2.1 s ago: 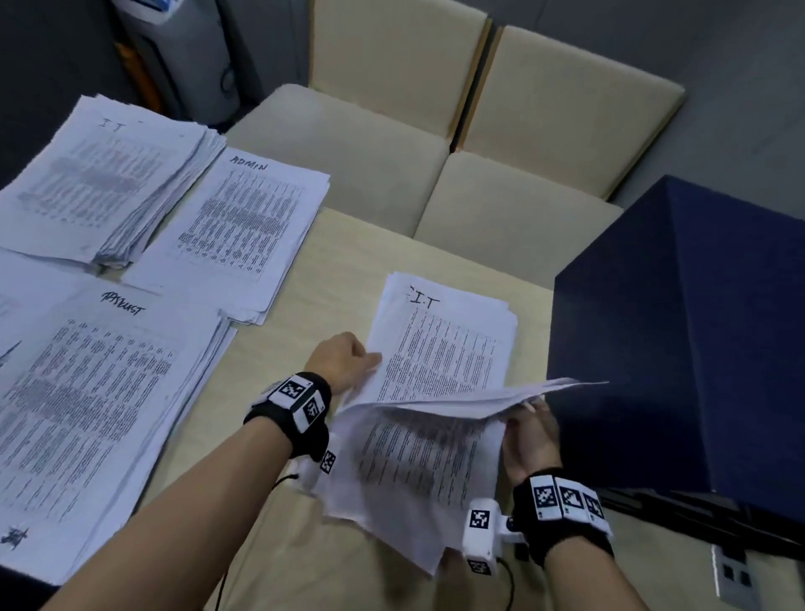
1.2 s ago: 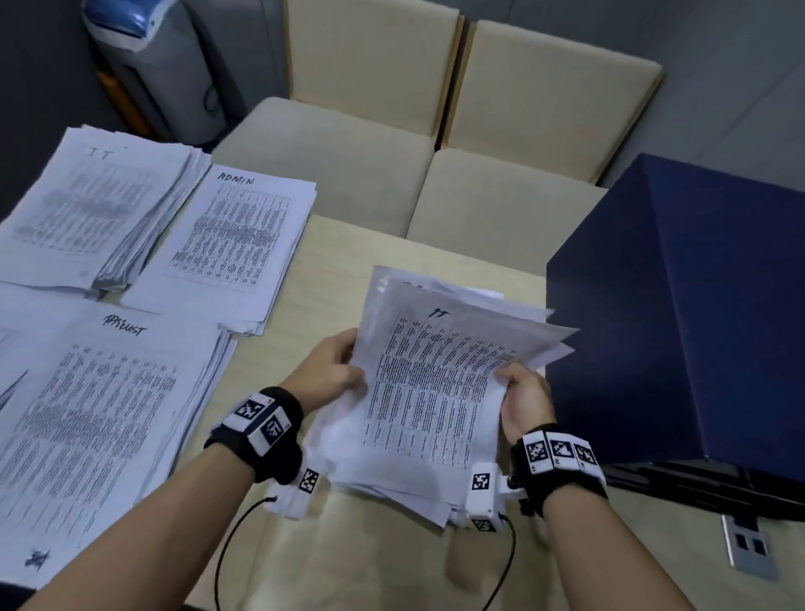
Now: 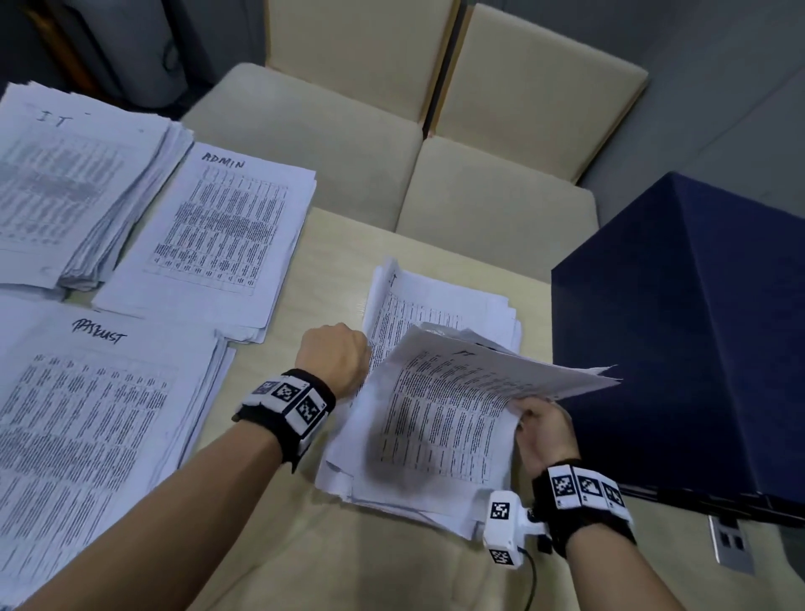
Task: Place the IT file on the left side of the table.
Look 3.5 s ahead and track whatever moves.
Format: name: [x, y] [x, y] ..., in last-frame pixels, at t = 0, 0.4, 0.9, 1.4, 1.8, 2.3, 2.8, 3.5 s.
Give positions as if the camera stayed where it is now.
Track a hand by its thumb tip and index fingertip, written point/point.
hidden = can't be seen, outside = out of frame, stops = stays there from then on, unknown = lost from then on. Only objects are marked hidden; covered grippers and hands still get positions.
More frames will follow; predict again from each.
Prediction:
bundle of printed sheets marked IT: [443, 406] [433, 399] [437, 401] [438, 407] [427, 408] [441, 398] [437, 409] [445, 393]
left hand: [362, 342]/[347, 356] [363, 338]/[347, 356] [347, 341]/[346, 336] [367, 329]/[344, 351] [373, 322]/[371, 347] [373, 327]/[346, 351] [367, 347]/[382, 347] [340, 285]/[395, 343]
right hand: [512, 407]/[511, 401] [493, 400]/[494, 386] [493, 401]/[498, 390] [511, 411]/[519, 397] [497, 403]/[503, 390] [512, 401]/[514, 389] [494, 397]/[495, 385] [503, 393]/[507, 378]

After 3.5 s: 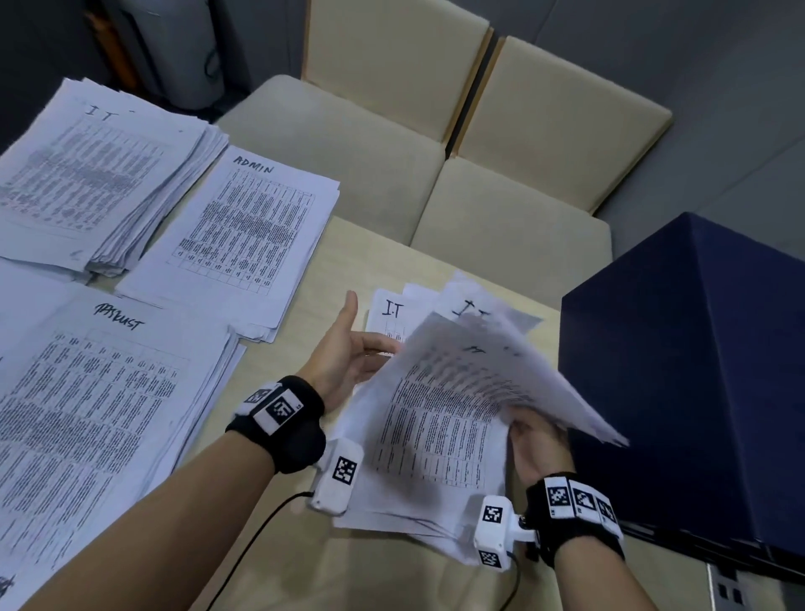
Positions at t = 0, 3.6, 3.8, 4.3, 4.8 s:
bundle of printed sheets marked IT: [447, 409] [450, 434] [448, 415] [449, 419] [451, 422]
left hand: [354, 293]/[402, 355] [381, 353]/[367, 354] [373, 354]/[366, 356] [398, 352]/[382, 365] [393, 352]/[374, 365]
right hand: [505, 415]/[510, 400] [499, 417]/[528, 417] [514, 424]/[517, 405] [512, 426]/[518, 417] [519, 423]/[527, 409]

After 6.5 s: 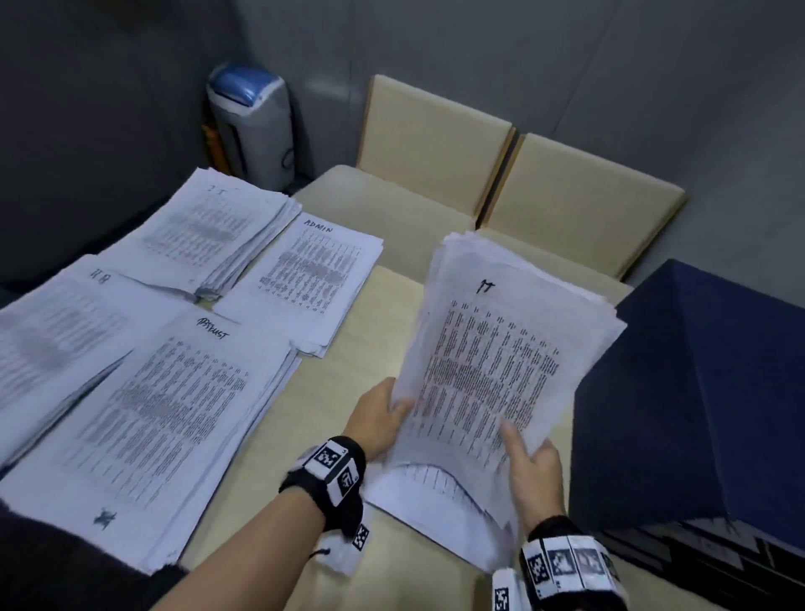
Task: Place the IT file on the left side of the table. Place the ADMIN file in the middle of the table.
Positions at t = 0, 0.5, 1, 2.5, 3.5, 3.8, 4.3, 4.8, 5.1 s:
bundle of printed sheets marked IT: [484, 372] [341, 315] [93, 250] [208, 230] stops
bundle of printed sheets marked ADMIN: [450, 485] [450, 485] [450, 485] [452, 413] [486, 434] [494, 431] [471, 433] [480, 423] [471, 430]
left hand: [416, 394]/[408, 388] [246, 350]/[256, 350] [8, 290]/[16, 292] [409, 398]/[397, 398] [402, 397]/[422, 392] [402, 386]/[403, 382] [397, 398]/[392, 399] [403, 384]/[409, 396] [399, 387]/[393, 385]
right hand: [511, 416]/[517, 414] [400, 347]/[396, 359] [265, 449]/[300, 442] [502, 423]/[524, 446] [522, 462]/[525, 451] [535, 452]/[539, 443] [528, 454]/[530, 442] stops

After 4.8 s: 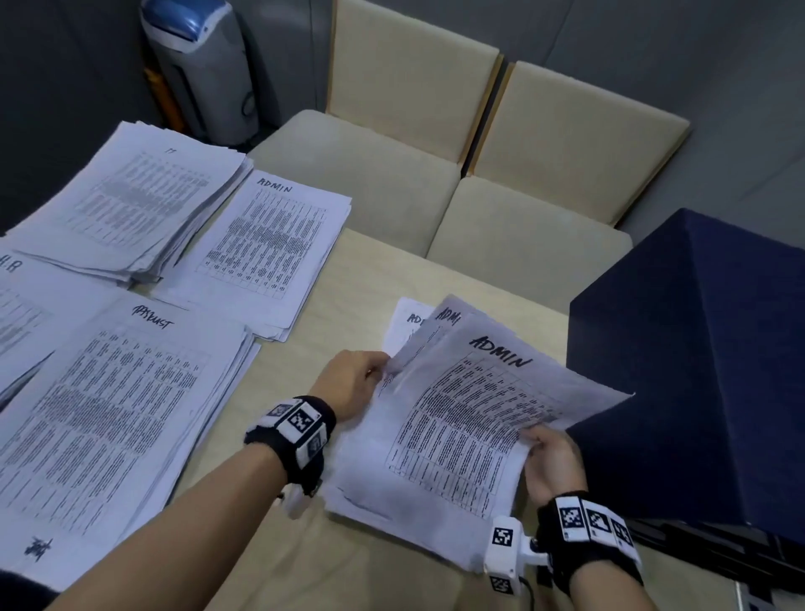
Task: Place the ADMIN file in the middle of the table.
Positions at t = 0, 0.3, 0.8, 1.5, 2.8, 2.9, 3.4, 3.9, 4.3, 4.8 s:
bundle of printed sheets marked ADMIN: [459, 428] [450, 435] [447, 437] [453, 436] [447, 438] [446, 440] [452, 429] [462, 432] [444, 434] [452, 430]
left hand: [377, 370]/[385, 383] [374, 371]/[368, 369] [351, 371]/[380, 367] [370, 361]/[363, 376] [378, 364]/[368, 382] [376, 372]/[381, 385] [371, 376]/[358, 376] [381, 353]/[356, 375] [374, 378]/[398, 376] [366, 364]/[347, 377]
right hand: [518, 436]/[518, 419] [516, 435]/[519, 418] [511, 431]/[514, 414] [520, 437]/[519, 425] [515, 437]/[518, 424] [512, 439]/[516, 426] [511, 431]/[522, 424] [522, 438]/[527, 421] [534, 418]/[523, 412] [512, 425]/[533, 417]

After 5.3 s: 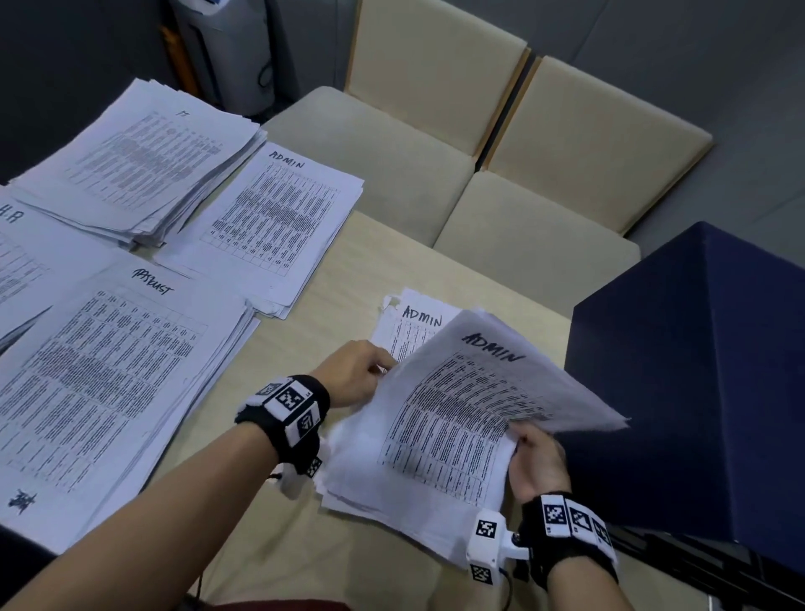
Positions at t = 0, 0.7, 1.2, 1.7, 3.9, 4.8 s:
left hand: [381, 379]/[399, 382] [414, 376]/[419, 385] [373, 375]/[361, 384] [357, 382]/[380, 389] [381, 357]/[400, 358] [382, 357]/[362, 365]
right hand: [506, 428]/[506, 417] [514, 430]/[510, 416] [516, 439]/[527, 431] [505, 430]/[506, 416] [509, 424]/[508, 406] [523, 423]/[520, 412]

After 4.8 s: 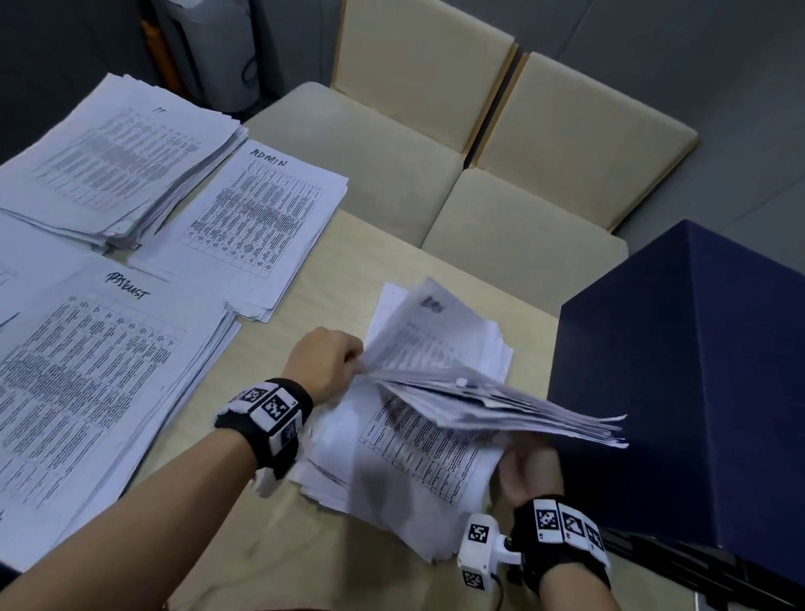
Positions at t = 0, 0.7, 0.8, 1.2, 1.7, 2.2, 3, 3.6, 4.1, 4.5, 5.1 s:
bundle of printed sheets marked ADMIN: [428, 431] [430, 425] [430, 433] [431, 427] [426, 448] [432, 446] [429, 433] [471, 312] [432, 315] [303, 260] [252, 221]
left hand: [366, 360]/[345, 369] [351, 341]/[359, 352] [362, 344]/[373, 351] [357, 350]/[374, 348] [363, 347]/[346, 365] [360, 361]/[380, 357] [344, 380]/[367, 376] [412, 279]/[396, 290] [355, 333]/[354, 323] [230, 269]/[234, 256] [202, 234]/[209, 220]
right hand: [510, 424]/[507, 414] [520, 391]/[498, 404] [508, 413]/[497, 400] [496, 421]/[500, 424] [503, 392]/[490, 393] [501, 395]/[498, 386] unknown

